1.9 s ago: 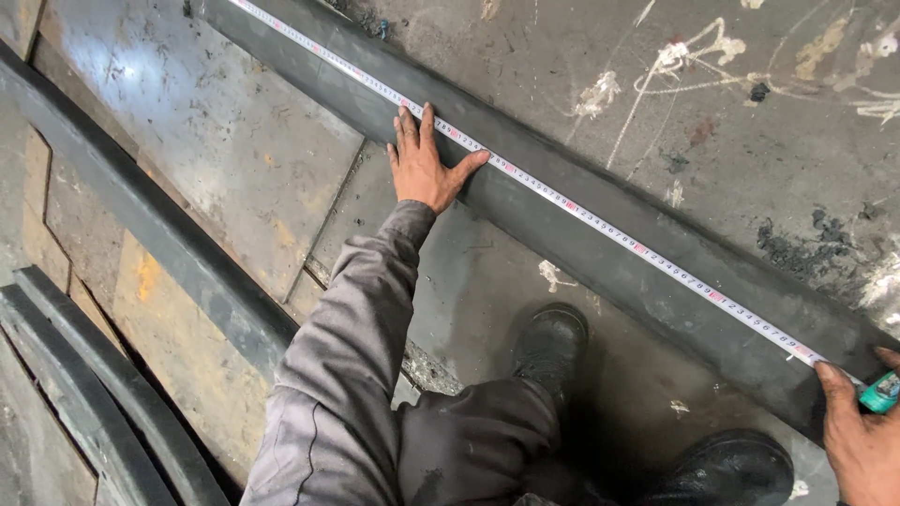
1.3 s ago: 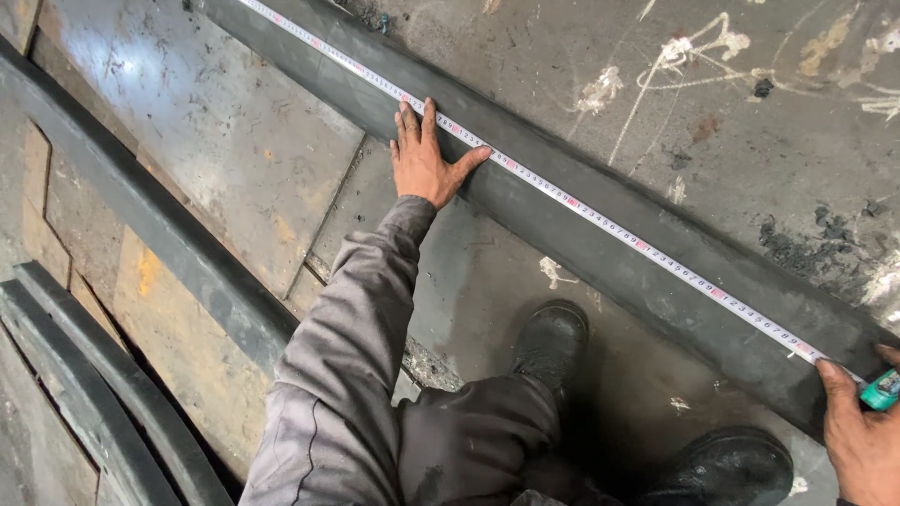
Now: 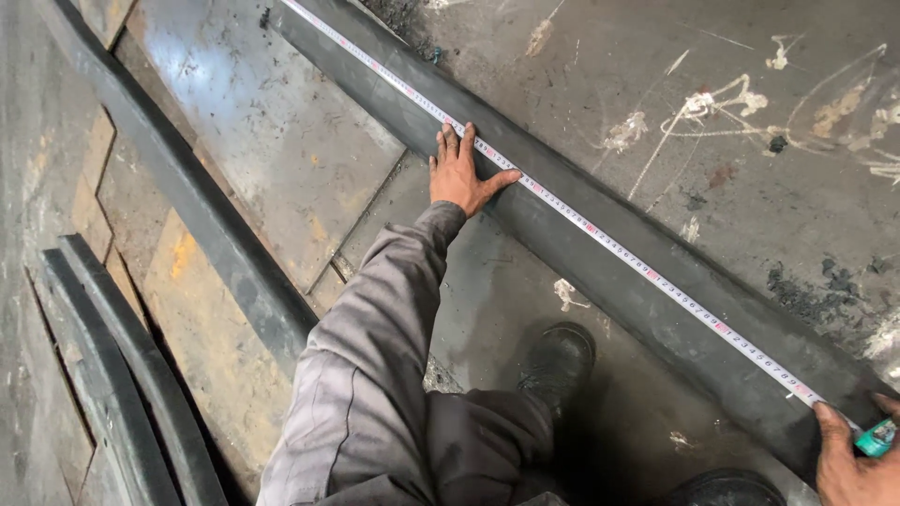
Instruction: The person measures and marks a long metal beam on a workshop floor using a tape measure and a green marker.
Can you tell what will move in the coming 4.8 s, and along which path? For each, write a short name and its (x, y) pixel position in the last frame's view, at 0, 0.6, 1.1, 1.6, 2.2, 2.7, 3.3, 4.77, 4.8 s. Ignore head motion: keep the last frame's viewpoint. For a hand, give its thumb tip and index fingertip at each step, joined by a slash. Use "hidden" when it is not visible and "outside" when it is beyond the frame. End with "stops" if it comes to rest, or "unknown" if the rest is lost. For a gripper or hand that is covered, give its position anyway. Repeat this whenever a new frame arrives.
white measuring tape: (570, 214) (567, 208) (573, 213) (627, 253) (535, 186) (460, 133) (445, 117) (439, 113) (437, 111)
green marker with white tip: (879, 437) (861, 426) outside outside outside (690, 254) (527, 148) stops
left hand: (520, 178)/(466, 124) (516, 177)/(452, 119) (489, 167)/(470, 114) (470, 148)/(470, 132) (461, 164)/(456, 138) (453, 168)/(452, 130) (453, 171)/(454, 129) (377, 68)/(331, 36) (377, 68)/(331, 36)
right hand: (827, 428)/(866, 425) (804, 411)/(847, 414) (839, 427)/(898, 428) (824, 419)/(896, 418) (857, 416)/outside (653, 245)/(695, 230) (498, 155)/(526, 135) stops

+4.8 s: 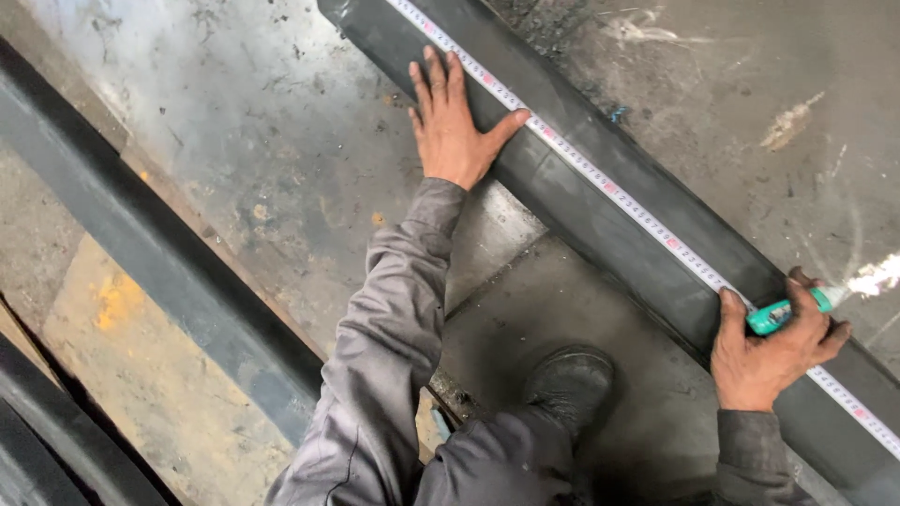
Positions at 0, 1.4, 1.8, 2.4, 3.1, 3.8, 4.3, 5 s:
white measuring tape: (643, 216) (640, 230) (637, 225) (636, 226) (638, 228) (637, 240) (641, 242) (424, 28)
green marker with white tip: (790, 308) (570, 160) (568, 162) (566, 162) (563, 164) (583, 165) (587, 154) outside
right hand: (725, 299)/(787, 288) (550, 153)/(560, 147) (549, 156)/(558, 149) (547, 155)/(555, 150) (544, 158)/(553, 153) (560, 158)/(574, 154) (570, 147)/(578, 147) outside

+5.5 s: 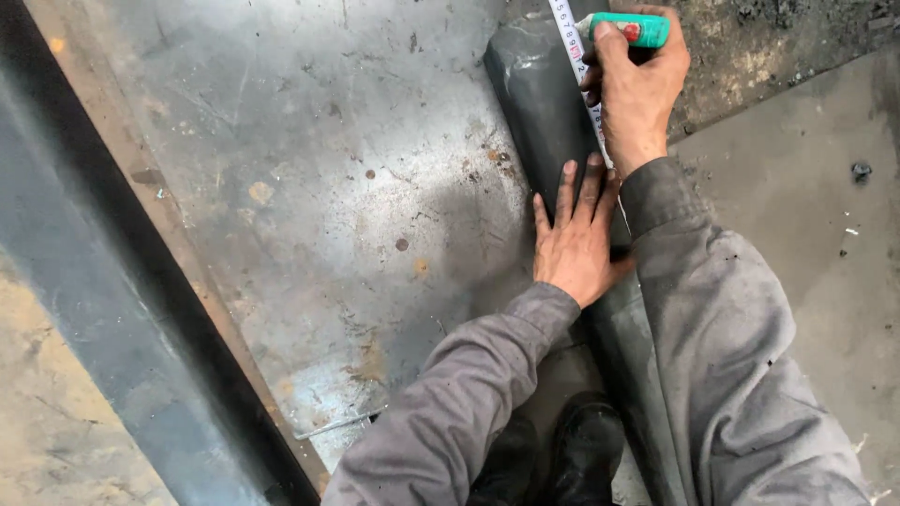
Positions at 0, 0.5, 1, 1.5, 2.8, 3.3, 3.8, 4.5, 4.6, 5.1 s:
white measuring tape: (579, 66) (572, 32) (567, 19) (594, 113) (573, 13) (579, 33) (572, 52) stops
green marker with white tip: (626, 29) (617, 43) (606, 44) (642, 45) (642, 57) (660, 54) (609, 64) (594, 74) stops
left hand: (631, 261)/(612, 171) (620, 250)/(609, 181) (613, 245)/(610, 183) (637, 260)/(608, 174) (561, 2)/outside (564, 32)/(566, 1) (560, 31)/outside stops
right hand: (605, 24)/(616, 25) (595, 36)/(608, 31) (583, 39)/(596, 34) (621, 31)/(633, 7) (587, 83)/(636, 43) (602, 77)/(655, 40) (595, 51)/(611, 42) (583, 53)/(593, 58) stops

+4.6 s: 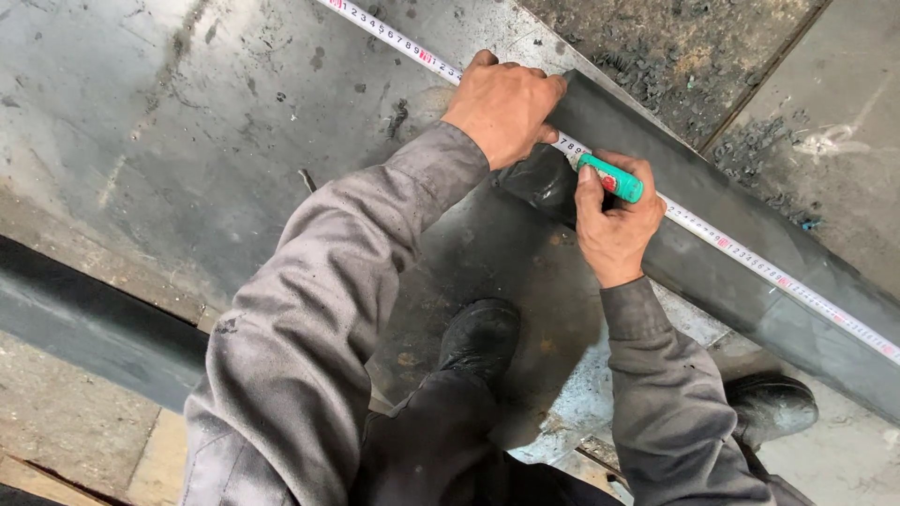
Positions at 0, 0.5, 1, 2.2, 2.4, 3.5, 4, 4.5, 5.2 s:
white measuring tape: (568, 146) (574, 144) (611, 142) (710, 123) (673, 97) (668, 93) (667, 93) (671, 93) outside
green marker with white tip: (609, 177) (610, 178) (608, 176) (663, 248) (662, 246) (670, 245) (677, 250) (688, 250) (556, 310)
left hand: (551, 141)/(545, 99) (553, 137)/(548, 93) (560, 114)/(561, 74) (625, 75)/(614, 57) (624, 73)/(613, 59) (624, 69)/(613, 53) (625, 71)/(612, 57) (628, 68)/(613, 56) (629, 83)/(623, 59)
right hand: (586, 166)/(599, 159) (587, 167)/(600, 160) (586, 166)/(598, 161) (652, 234)/(665, 233) (649, 232)/(665, 230) (658, 229)/(673, 227) (666, 232)/(675, 238) (674, 234)/(682, 235) (539, 308)/(553, 303)

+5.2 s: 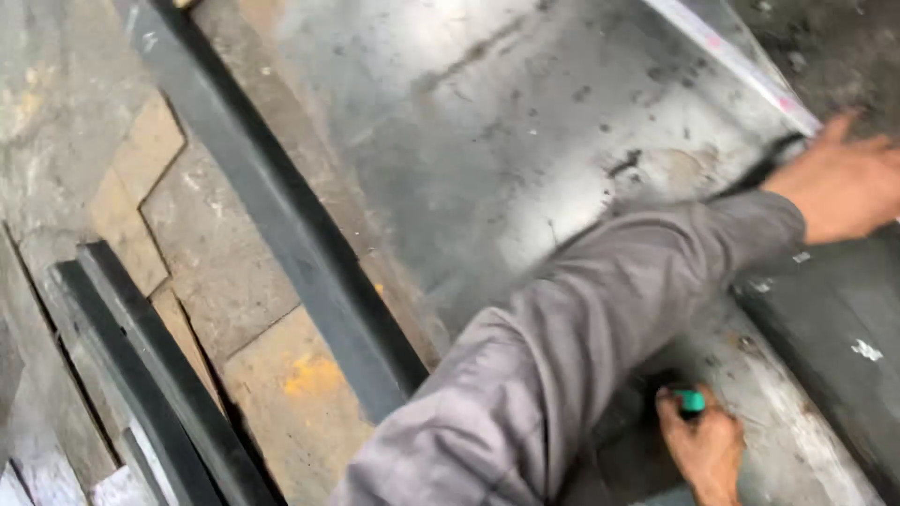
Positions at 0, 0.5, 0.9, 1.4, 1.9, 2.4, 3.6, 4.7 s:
white measuring tape: (738, 63) (661, 158) (592, 243) (703, 340) (796, 392) (810, 323) outside outside
green marker with white tip: (688, 401) (717, 368) (755, 471) outside outside outside outside outside
right hand: (670, 389)/(687, 392) (687, 365)/(693, 367) (732, 479)/(733, 452) outside outside outside outside outside

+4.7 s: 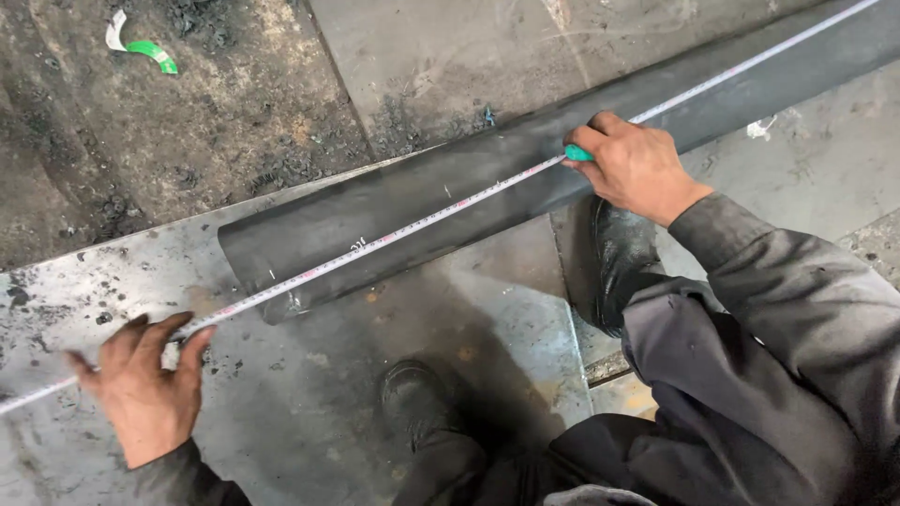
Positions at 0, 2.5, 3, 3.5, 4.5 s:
white measuring tape: (443, 214) hidden hidden outside hidden
green marker with white tip: (578, 153) (799, 238) outside outside outside
right hand: (569, 164)/(574, 143) (793, 240)/(792, 230) unknown

